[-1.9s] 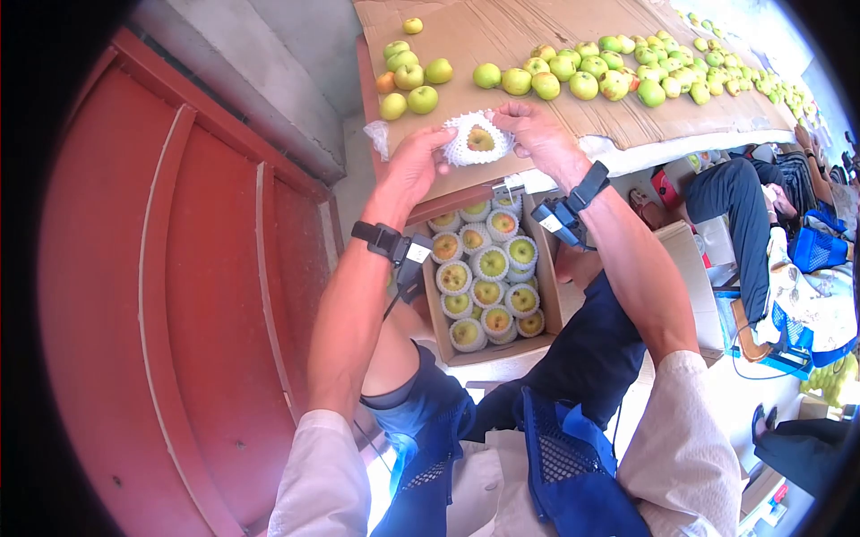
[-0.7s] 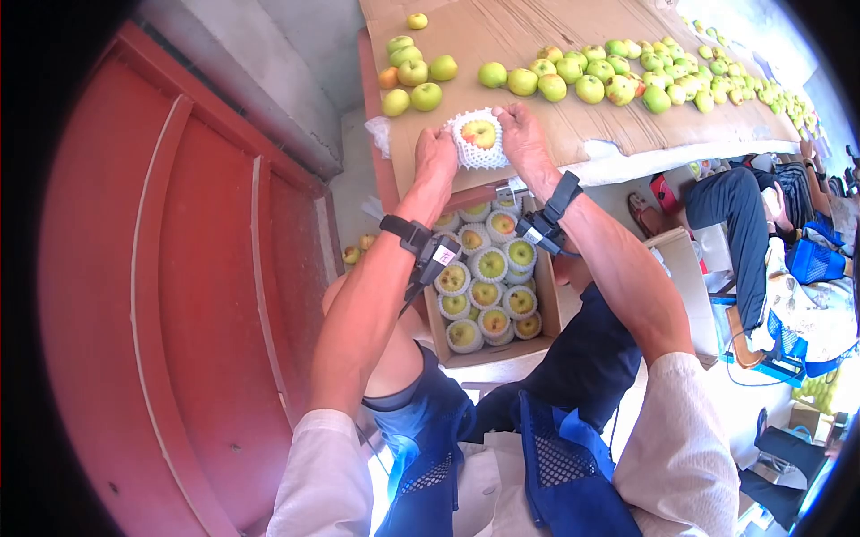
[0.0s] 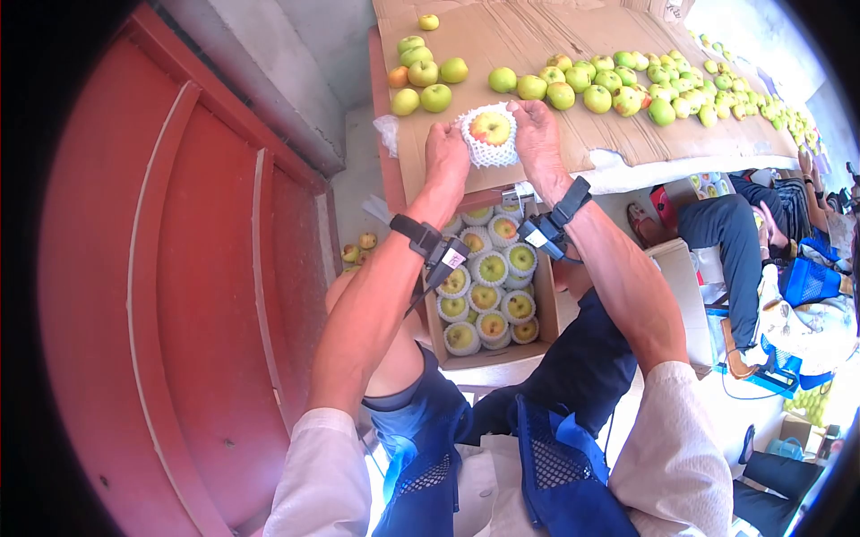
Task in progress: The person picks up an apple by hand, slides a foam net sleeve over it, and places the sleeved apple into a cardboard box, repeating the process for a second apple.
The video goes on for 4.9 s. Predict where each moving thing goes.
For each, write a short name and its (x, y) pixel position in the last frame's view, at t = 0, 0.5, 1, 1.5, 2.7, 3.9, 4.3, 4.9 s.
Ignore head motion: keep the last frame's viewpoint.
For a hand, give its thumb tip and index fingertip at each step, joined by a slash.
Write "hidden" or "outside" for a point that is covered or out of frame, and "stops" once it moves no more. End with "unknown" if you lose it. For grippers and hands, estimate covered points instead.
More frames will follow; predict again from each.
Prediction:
yellow-red apple: (489, 129) (494, 121) (495, 117) (478, 112) (477, 166) hidden hidden (514, 286)
white foam net sleeve: (489, 146) (495, 140) (495, 138) (479, 135) (464, 183) hidden hidden (507, 295)
left hand: (456, 125)/(461, 128) (462, 115)/(468, 117) (462, 113)/(474, 118) (434, 98)/(458, 105) (438, 114)/(433, 126) unknown
right hand: (508, 105)/(507, 111) (518, 92)/(514, 94) (535, 81)/(515, 87) (520, 85)/(493, 95) (463, 185)/(472, 138) unknown

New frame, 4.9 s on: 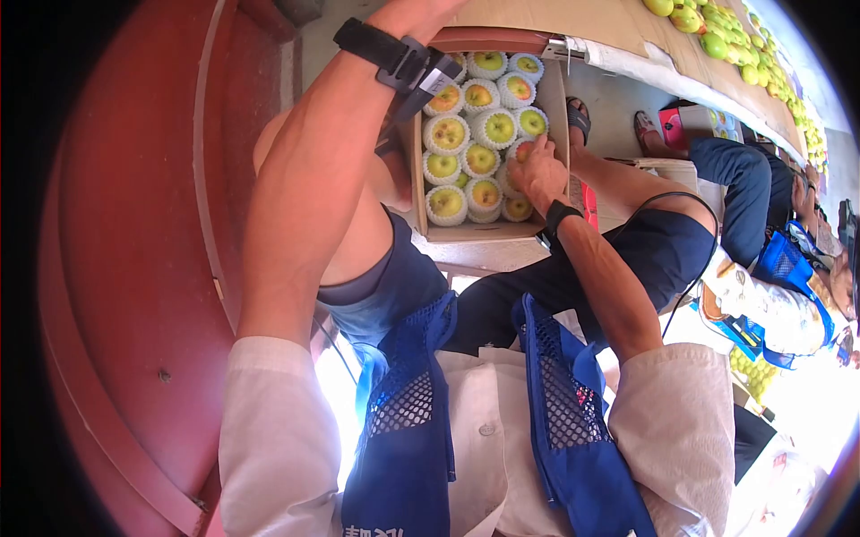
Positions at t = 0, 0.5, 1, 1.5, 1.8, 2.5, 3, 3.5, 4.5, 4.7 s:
yellow-red apple: (523, 153) (527, 156) (578, 156) (578, 156) (578, 156) hidden hidden hidden hidden hidden
white foam net sleeve: (512, 162) (517, 161) (574, 162) (574, 162) (574, 162) hidden hidden hidden hidden hidden
cardboard box of foam nets: (668, 192) (668, 192) (668, 192) (668, 192) (668, 192) (668, 192) (664, 240) (656, 246) stops
right hand: (515, 163)/(538, 145) (521, 148)/(545, 141) (791, 500)/(765, 487) (767, 524)/outside (774, 504)/(736, 530) (782, 350)/(762, 354) (629, 279)/(641, 273) (628, 277)/(623, 274) (634, 252)/(632, 253) (645, 255)/(639, 252)

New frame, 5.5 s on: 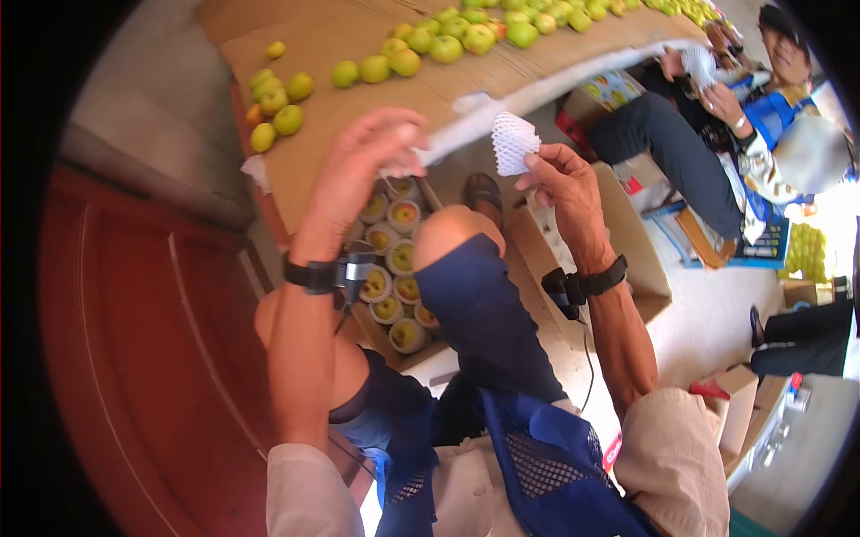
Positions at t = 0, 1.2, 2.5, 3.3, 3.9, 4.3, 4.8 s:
white foam net sleeve: (515, 144) (385, 102) (365, 139) (408, 113) (396, 124) (390, 135) (383, 110)
left hand: (401, 128)/(412, 117) (371, 124)/(377, 118) (326, 116)/(319, 108) (390, 130)/(382, 116) (361, 118)/(373, 112) (338, 111)/(349, 108) (378, 127)/(393, 107)
right hand: (531, 161)/(531, 158) (401, 131)/(396, 121) (374, 161)/(380, 147) (436, 99)/(434, 108) (432, 103)/(439, 104) (410, 148)/(440, 104) (422, 118)/(435, 104)

